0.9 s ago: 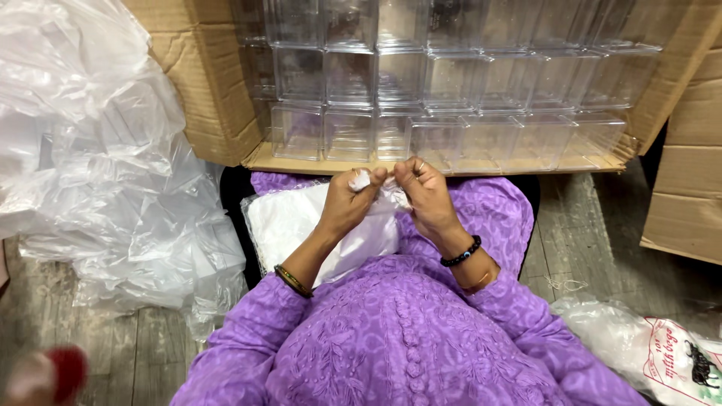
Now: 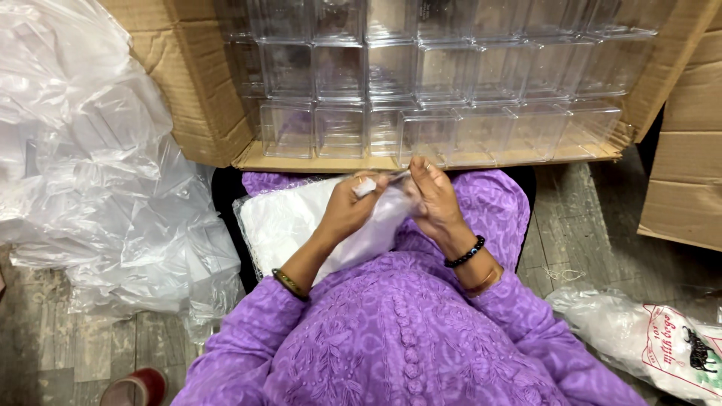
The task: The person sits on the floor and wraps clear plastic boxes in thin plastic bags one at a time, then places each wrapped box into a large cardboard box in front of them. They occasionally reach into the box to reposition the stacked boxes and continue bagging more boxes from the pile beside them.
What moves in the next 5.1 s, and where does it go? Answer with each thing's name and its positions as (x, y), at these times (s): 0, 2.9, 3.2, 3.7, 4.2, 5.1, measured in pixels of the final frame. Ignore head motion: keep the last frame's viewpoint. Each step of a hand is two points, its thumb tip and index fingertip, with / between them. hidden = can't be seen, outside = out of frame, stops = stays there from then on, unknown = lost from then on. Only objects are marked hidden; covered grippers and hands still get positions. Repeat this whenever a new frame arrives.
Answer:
bunch of thin plastic bags: (375, 217) hidden (178, 207) (322, 219) (349, 207) (365, 217)
clear plastic box: (429, 135) (429, 135) (429, 135) (405, 132) (385, 131) (385, 131)
left hand: (386, 180)/(384, 195) (68, 148)/(74, 137) (168, 145)/(175, 128) (293, 139)/(314, 134) (296, 141)/(318, 112) (355, 161)/(352, 159)
right hand: (417, 164)/(409, 177) (591, 8)/outside outside (385, 177)/(381, 145) (366, 155)/(369, 132) (382, 167)/(381, 162)

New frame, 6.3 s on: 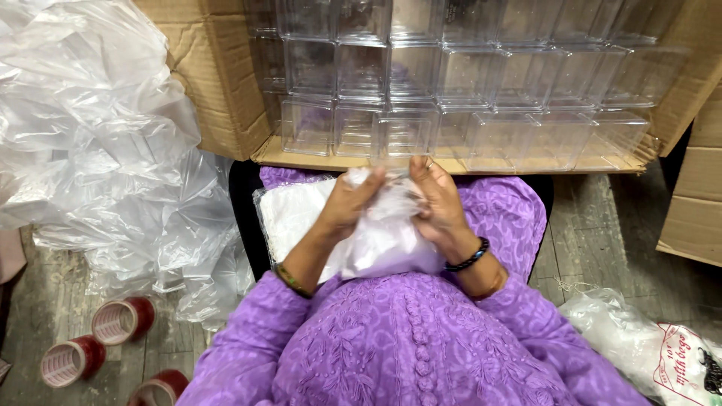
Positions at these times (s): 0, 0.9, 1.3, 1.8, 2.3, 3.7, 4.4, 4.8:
bunch of thin plastic bags: (384, 228) (385, 226) (361, 263) (111, 86) (336, 169) (378, 223) (440, 189) (429, 201)
clear plastic box: (408, 134) (395, 163) (403, 203) (156, 115) hidden hidden hidden hidden
clear plastic box: (499, 140) (499, 140) (499, 140) (499, 140) (499, 140) (499, 140) (490, 137) (466, 154)
left hand: (376, 174)/(382, 183) (358, 148)/(369, 143) (368, 214)/(371, 207) outside/(55, 14) (275, 107)/(298, 84) (387, 161)/(390, 167) (463, 116)/(465, 111) (440, 132)/(440, 140)
right hand: (419, 163)/(413, 172) (429, 145)/(416, 143) (378, 172)/(366, 174) (405, 157)/(399, 161) (351, 172)/(356, 158) (413, 162)/(410, 169) (526, 124)/(531, 116) (501, 144)/(497, 147)

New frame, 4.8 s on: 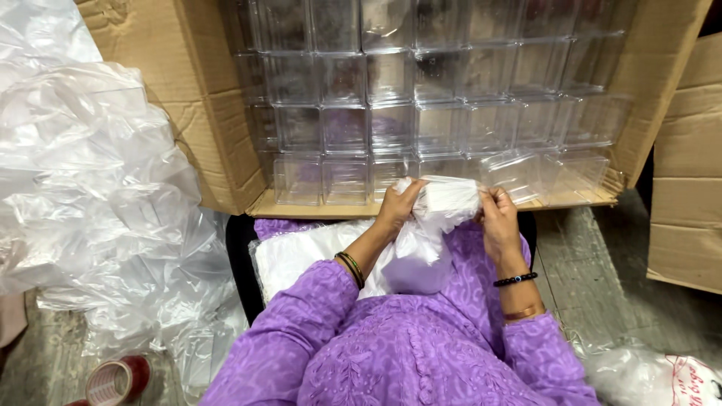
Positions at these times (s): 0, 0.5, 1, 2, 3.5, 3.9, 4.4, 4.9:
bunch of thin plastic bags: (417, 248) (371, 286) (74, 203) (440, 224) (324, 190) (322, 197) (308, 176) (296, 223)
clear plastic box: (449, 201) (406, 260) (99, 202) hidden hidden hidden hidden hidden
left hand: (423, 180)/(424, 187) (386, 217)/(403, 229) (4, 134)/(45, 184) (484, 200)/(463, 192) (321, 129)/(297, 118) (313, 133)/(304, 130) (297, 101)/(281, 95) (287, 165)/(282, 162)
right hand: (483, 189)/(480, 193) (425, 196)/(427, 194) (530, 173)/(573, 164) (528, 178)/(585, 154) (434, 93)/(477, 52) (416, 94)/(441, 63) (344, 82)/(349, 51) (478, 90)/(516, 70)

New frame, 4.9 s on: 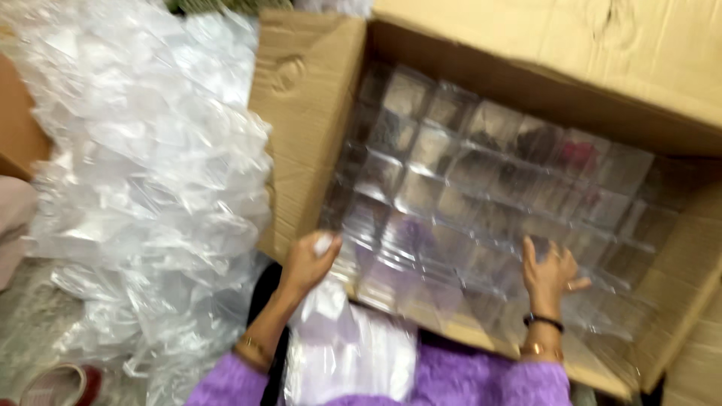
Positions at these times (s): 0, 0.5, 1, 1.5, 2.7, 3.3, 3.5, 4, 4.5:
bunch of thin plastic bags: (324, 295) (412, 278) (435, 297) (435, 345) (307, 315) (282, 330) (290, 321) (294, 308) (280, 303)
large cardboard box: (496, 197) (496, 197) (496, 197) (496, 197) (496, 197) (514, 205) (512, 200) (524, 189) (510, 186)
left hand: (342, 238)/(336, 232) (464, 244)/(443, 230) (482, 261)/(462, 251) (487, 304)/(470, 285) (340, 281)/(327, 248) (307, 281)/(291, 267) (311, 265)/(290, 257) (318, 255)/(294, 255) (313, 250)/(286, 248)
right hand: (522, 241)/(558, 238) (608, 293)/(653, 301) (596, 291)/(661, 304) (656, 361)/outside (560, 366)/(630, 354) (554, 350)/(585, 357) (444, 334)/(454, 332) (458, 319)/(466, 324) (439, 328)/(451, 315)

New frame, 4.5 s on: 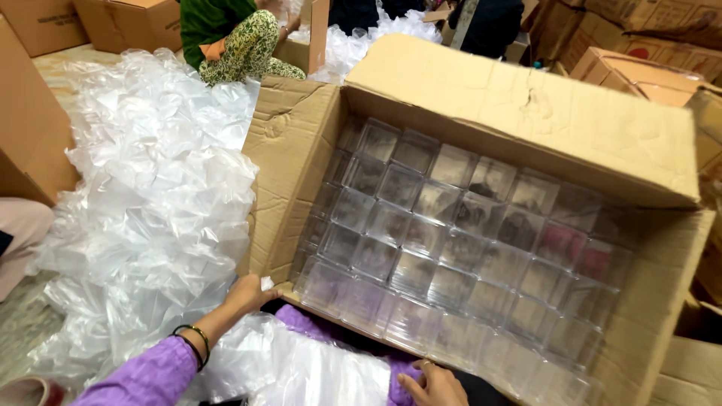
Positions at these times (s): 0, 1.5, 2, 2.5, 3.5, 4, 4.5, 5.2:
bunch of thin plastic bags: (246, 344) (244, 344) (260, 348) (277, 353) (237, 376) (318, 203) (306, 249) (268, 314)
clear plastic box: hidden hidden hidden hidden hidden (310, 296) (310, 296) (308, 280)
clear plastic box: hidden hidden hidden hidden hidden (351, 315) (351, 315) (357, 301)
left hand: (284, 292)/(260, 290) (271, 311)/(255, 332) (298, 333)/(282, 338) (299, 327)/(282, 338) (289, 308)/(277, 318) (357, 147)/(341, 133) (337, 205)/(332, 202) (307, 292)/(308, 233)

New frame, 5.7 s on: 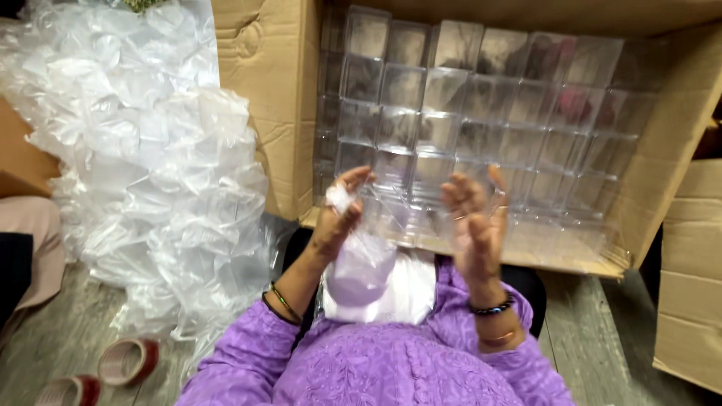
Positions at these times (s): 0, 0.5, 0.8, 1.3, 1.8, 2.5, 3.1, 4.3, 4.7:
bunch of thin plastic bags: (359, 262) (354, 304) (350, 312) (326, 326) (332, 316) (333, 318) (345, 323) (355, 323) (347, 299)
clear plastic box: (378, 212) (375, 247) (380, 265) (358, 283) (363, 267) (364, 274) (370, 275) (364, 274) (354, 263)
clear plastic box: (451, 220) (414, 252) (414, 267) (384, 289) (395, 272) (396, 280) (401, 280) (399, 279) (398, 227)
left hand: (361, 211)/(367, 172) (395, 289)/(389, 220) (392, 305)/(391, 235) (346, 254)/(373, 256) (378, 305)/(371, 239) (377, 315)/(377, 247) (387, 312)/(382, 242) (382, 294)/(371, 246) (349, 269)/(337, 238)
right hand: (461, 229)/(477, 172) (388, 294)/(416, 233) (389, 303)/(415, 238) (373, 328)/(371, 272) (375, 309)/(383, 256) (378, 320)/(388, 264) (380, 314)/(392, 262) (381, 311)/(391, 270) (379, 265)/(389, 225)

